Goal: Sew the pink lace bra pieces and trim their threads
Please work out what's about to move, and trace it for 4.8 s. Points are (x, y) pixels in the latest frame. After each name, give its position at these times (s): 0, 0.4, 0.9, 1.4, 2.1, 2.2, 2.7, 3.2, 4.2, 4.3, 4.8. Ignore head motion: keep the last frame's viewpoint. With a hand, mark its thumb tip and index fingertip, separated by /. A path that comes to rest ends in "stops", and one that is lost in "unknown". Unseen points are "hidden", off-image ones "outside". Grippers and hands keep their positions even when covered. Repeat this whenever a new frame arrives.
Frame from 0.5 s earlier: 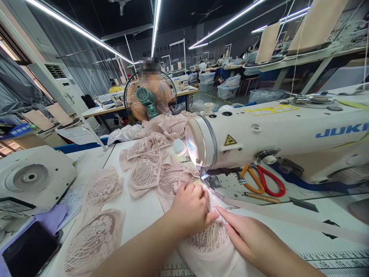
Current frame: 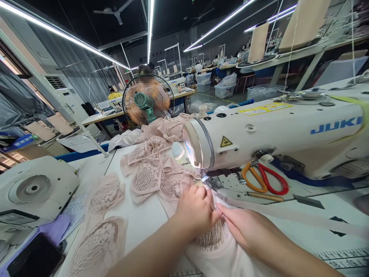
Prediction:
pink lace bra piece: (201, 222) (200, 221) (201, 220) (200, 216) (196, 208) (197, 206) (195, 196) (193, 187) (189, 176) (184, 174) (182, 170)
left hand: (220, 213)/(210, 194) (219, 210)/(210, 192) (218, 209)/(209, 194) (214, 204)/(205, 187) (214, 208)/(201, 194) (223, 231)/(200, 193) (192, 218)/(191, 186) (182, 196)/(184, 172) (190, 185)/(192, 180) (207, 200)/(207, 198) (220, 234)/(214, 218)
right hand: (227, 215)/(214, 212) (225, 210)/(217, 213) (225, 208)/(215, 207) (222, 203)/(214, 202) (220, 204)/(214, 206) (222, 204)/(215, 206) (224, 206)/(214, 202) (220, 203)/(210, 193) (223, 213)/(216, 208) (227, 218)/(222, 219) (241, 233)/(224, 220)

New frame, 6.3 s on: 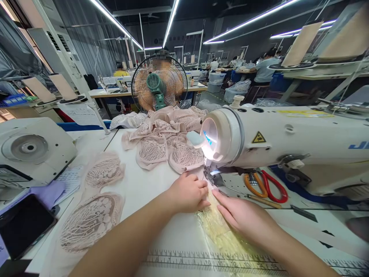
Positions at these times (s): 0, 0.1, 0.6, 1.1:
pink lace bra piece: (186, 158) (185, 158) (184, 156) (176, 157)
left hand: (210, 205)/(205, 193) (211, 205)/(204, 189) (210, 202)/(201, 177) (182, 173)/(170, 159)

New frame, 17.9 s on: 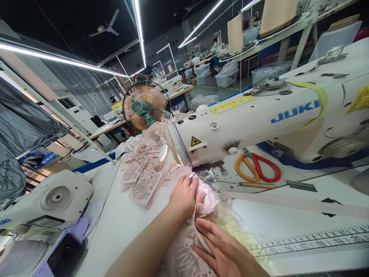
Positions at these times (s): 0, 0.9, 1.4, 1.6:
pink lace bra piece: (193, 219) (178, 212) (175, 210) (174, 210)
left hand: (202, 193)/(198, 180) (174, 207)/(182, 201) (218, 233)/(215, 210) (222, 235)/(219, 210)
right hand: (216, 232)/(199, 220) (222, 212)/(212, 209) (227, 223)/(226, 222) (229, 224)/(223, 219)

